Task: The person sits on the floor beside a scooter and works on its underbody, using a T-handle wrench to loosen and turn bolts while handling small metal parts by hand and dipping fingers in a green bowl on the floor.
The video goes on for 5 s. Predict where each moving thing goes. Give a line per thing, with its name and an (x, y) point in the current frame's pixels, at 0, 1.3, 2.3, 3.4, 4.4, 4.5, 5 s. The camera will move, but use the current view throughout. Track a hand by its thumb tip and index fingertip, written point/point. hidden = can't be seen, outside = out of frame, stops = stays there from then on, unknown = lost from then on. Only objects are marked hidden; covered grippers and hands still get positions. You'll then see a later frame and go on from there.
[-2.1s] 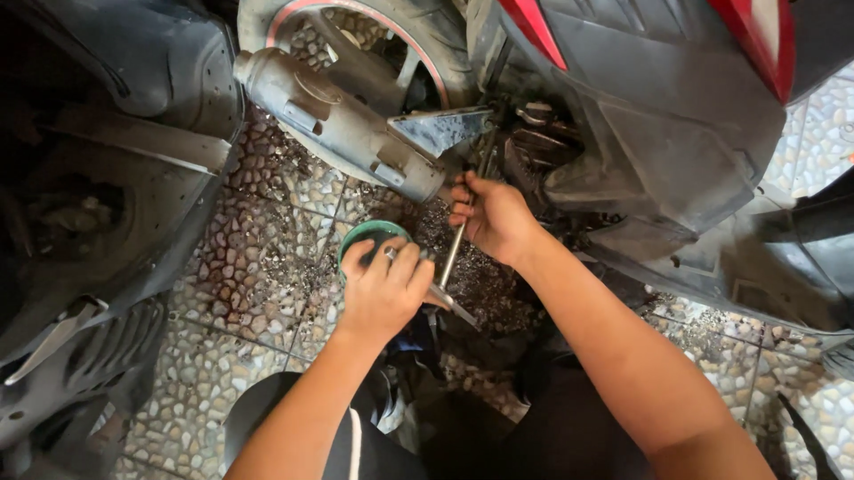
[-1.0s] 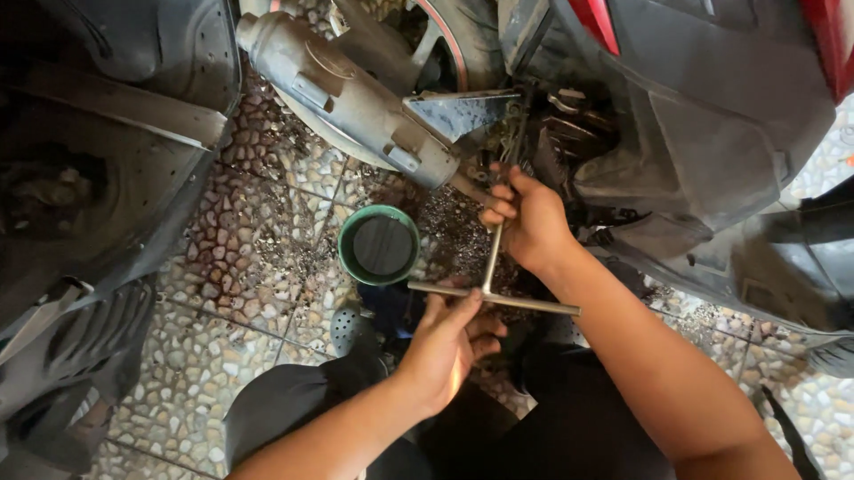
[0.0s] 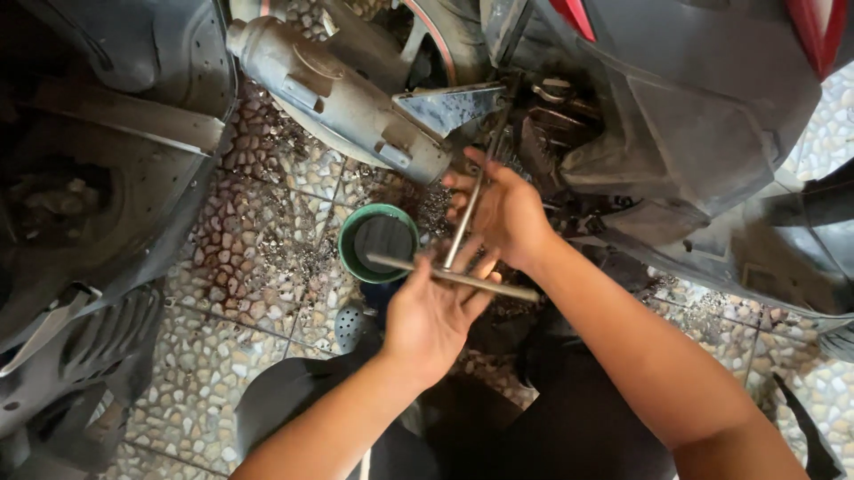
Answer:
metal T-handle socket wrench: (468, 212) (467, 222) (483, 224) (478, 228) (475, 228) (468, 227) (456, 219)
left hand: (495, 307)/(494, 264) (444, 294)/(426, 226) (443, 285)/(439, 227) (442, 291)/(446, 232) (442, 286)/(442, 231) (452, 290)/(409, 228) (422, 285)/(433, 250)
right hand: (490, 165)/(464, 154) (484, 161)/(473, 151) (500, 159)/(481, 154) (493, 166)/(479, 163) (493, 163)/(480, 162) (489, 161)/(479, 160) (482, 152)/(474, 157)

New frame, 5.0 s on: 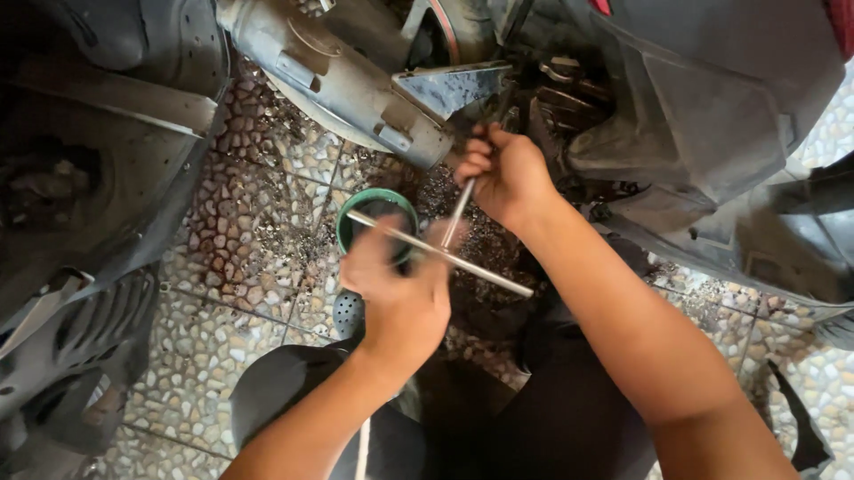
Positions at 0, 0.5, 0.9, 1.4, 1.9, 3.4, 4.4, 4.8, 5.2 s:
metal T-handle socket wrench: (464, 197) (466, 196) (466, 200) (468, 200) (486, 205) (489, 211) (446, 204) (460, 205) (477, 212)
left hand: (429, 265)/(441, 228) (487, 268)/(511, 238) (437, 262)/(434, 241) (459, 266)/(448, 221) (485, 265)/(488, 239) (475, 275)/(501, 258) (400, 245)/(407, 241) (413, 236)/(437, 227) (470, 280)/(485, 245)
right hand: (491, 127)/(482, 132) (492, 121)/(481, 129) (488, 122)/(482, 133) (482, 127)/(466, 140) (485, 132)/(487, 147) (478, 138)/(474, 149) (474, 150)/(464, 161) (482, 142)/(465, 153) (496, 138)/(486, 152)

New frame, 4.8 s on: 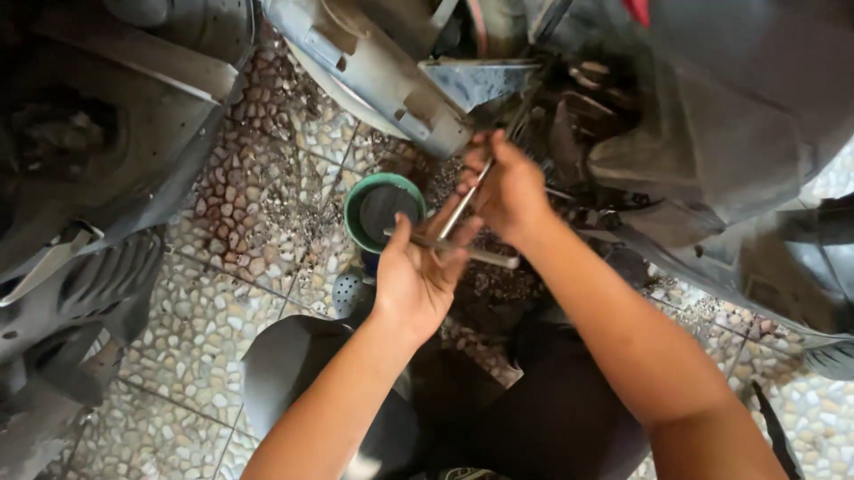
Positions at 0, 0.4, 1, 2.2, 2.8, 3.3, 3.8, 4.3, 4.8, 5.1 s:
metal T-handle socket wrench: (470, 193) (486, 203) (475, 184) (461, 176) (468, 207) (461, 219) (472, 209) (476, 210) (512, 208) (534, 202)
left hand: (422, 219)/(446, 213) (473, 268)/(491, 236) (435, 257)/(450, 251) (401, 236)/(443, 251) (447, 163)/(449, 186) (540, 72)/(530, 50) (539, 70)/(538, 44) (542, 77)/(552, 61) (514, 49)/(514, 26) (506, 57)/(504, 40)
right hand: (497, 134)/(479, 143) (511, 132)/(500, 145) (496, 140)/(482, 140) (484, 140)/(475, 142) (456, 216)/(454, 215) (474, 258)/(476, 244) (482, 245)/(487, 241) (484, 244)/(489, 239) (506, 228)/(508, 226) (521, 213)/(520, 212)

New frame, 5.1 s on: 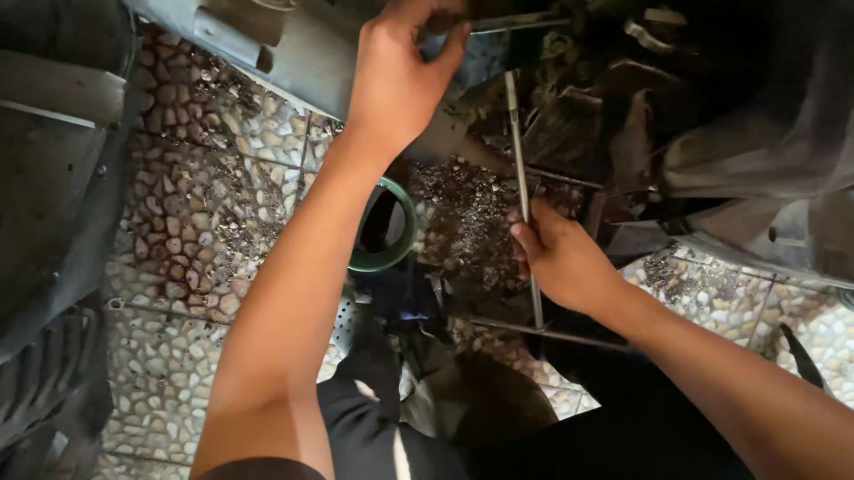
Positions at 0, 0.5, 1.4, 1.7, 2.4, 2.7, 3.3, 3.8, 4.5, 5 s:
metal T-handle socket wrench: (526, 213) (522, 227) (536, 184) (535, 181) (541, 221) (539, 238) (531, 247) (528, 249) (519, 249) (532, 243)
dark metal bolt: hidden hidden (565, 26) (557, 9) (601, 150) (588, 199) (574, 224) (571, 229) (554, 258) (581, 206)
left hand: (464, 30)/(459, 4) (480, 17)/(471, 6) (540, 51)/(547, 39) (535, 45)/(540, 27) (556, 172)/(545, 165) (542, 222)/(527, 210) (516, 237)/(516, 223) (509, 237)/(518, 226) (504, 241)/(520, 230) (524, 221)/(535, 209)
right hand: (512, 232)/(509, 227) (508, 228)/(503, 234) (517, 212)/(523, 215) (515, 213)/(519, 215) (513, 247)/(519, 216) (515, 254)/(519, 222) (516, 265)/(514, 250) (513, 268)/(516, 254) (516, 272)/(523, 255) (515, 268)/(524, 236)

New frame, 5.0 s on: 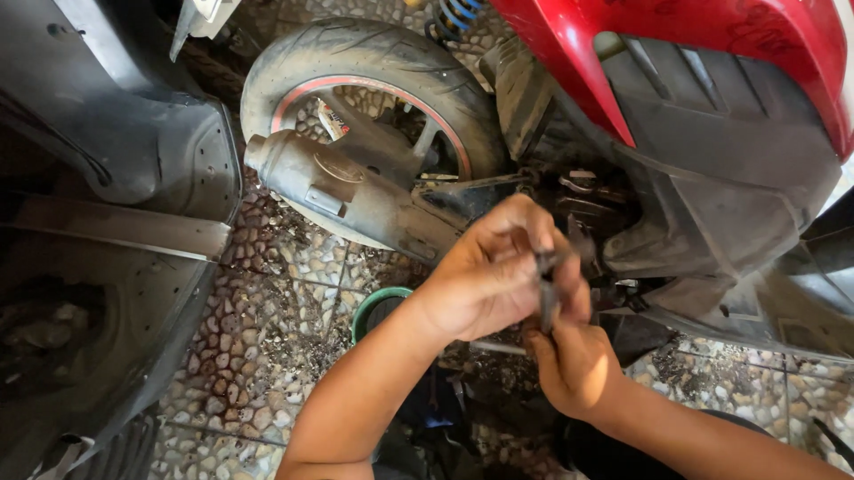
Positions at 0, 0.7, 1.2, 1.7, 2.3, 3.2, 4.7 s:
metal T-handle socket wrench: (547, 313) (539, 319) (535, 327) (510, 323) (499, 317) (523, 310) (533, 293)
dark metal bolt: (556, 256) (513, 187) hidden hidden hidden hidden hidden
left hand: (527, 266)/(533, 262) (510, 191)/(509, 186) (528, 195)/(528, 187) (526, 180)/(516, 184) (497, 159)/(512, 175) (531, 168)/(522, 183) (510, 201)/(527, 173)
right hand: (538, 335)/(540, 308) (532, 324)/(515, 325) (531, 305)/(513, 313) (508, 351)/(499, 343) (478, 452)/(468, 420) (508, 431)/(497, 401) (514, 407)/(502, 379)

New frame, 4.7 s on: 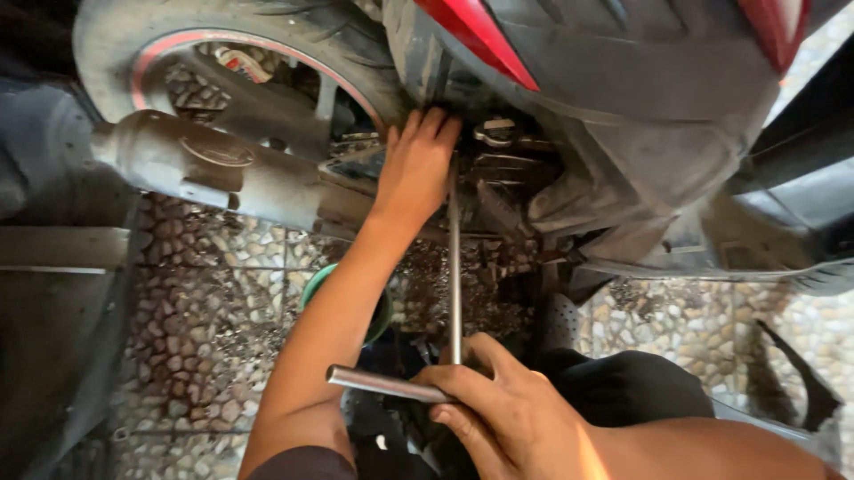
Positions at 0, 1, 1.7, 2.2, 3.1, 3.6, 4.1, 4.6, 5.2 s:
metal T-handle socket wrench: (455, 280) (456, 281) (452, 277) (427, 295) (423, 305) (427, 303) (434, 288) (433, 313) (426, 309)
left hand: (440, 161)/(454, 125) (440, 159)/(454, 123) (418, 179)/(417, 162) (337, 374)/(386, 354) (450, 395)/(472, 383) (429, 377)/(407, 344) (401, 394)/(359, 375) (436, 390)/(438, 361) (427, 383)/(377, 361)
right hand: (439, 415)/(426, 384) (439, 409)/(422, 380) (450, 371)/(468, 343) (429, 372)/(435, 359) (426, 203)/(414, 214) (430, 203)/(422, 222) (429, 201)/(426, 221) (421, 214)/(415, 228) (416, 209)/(420, 223)

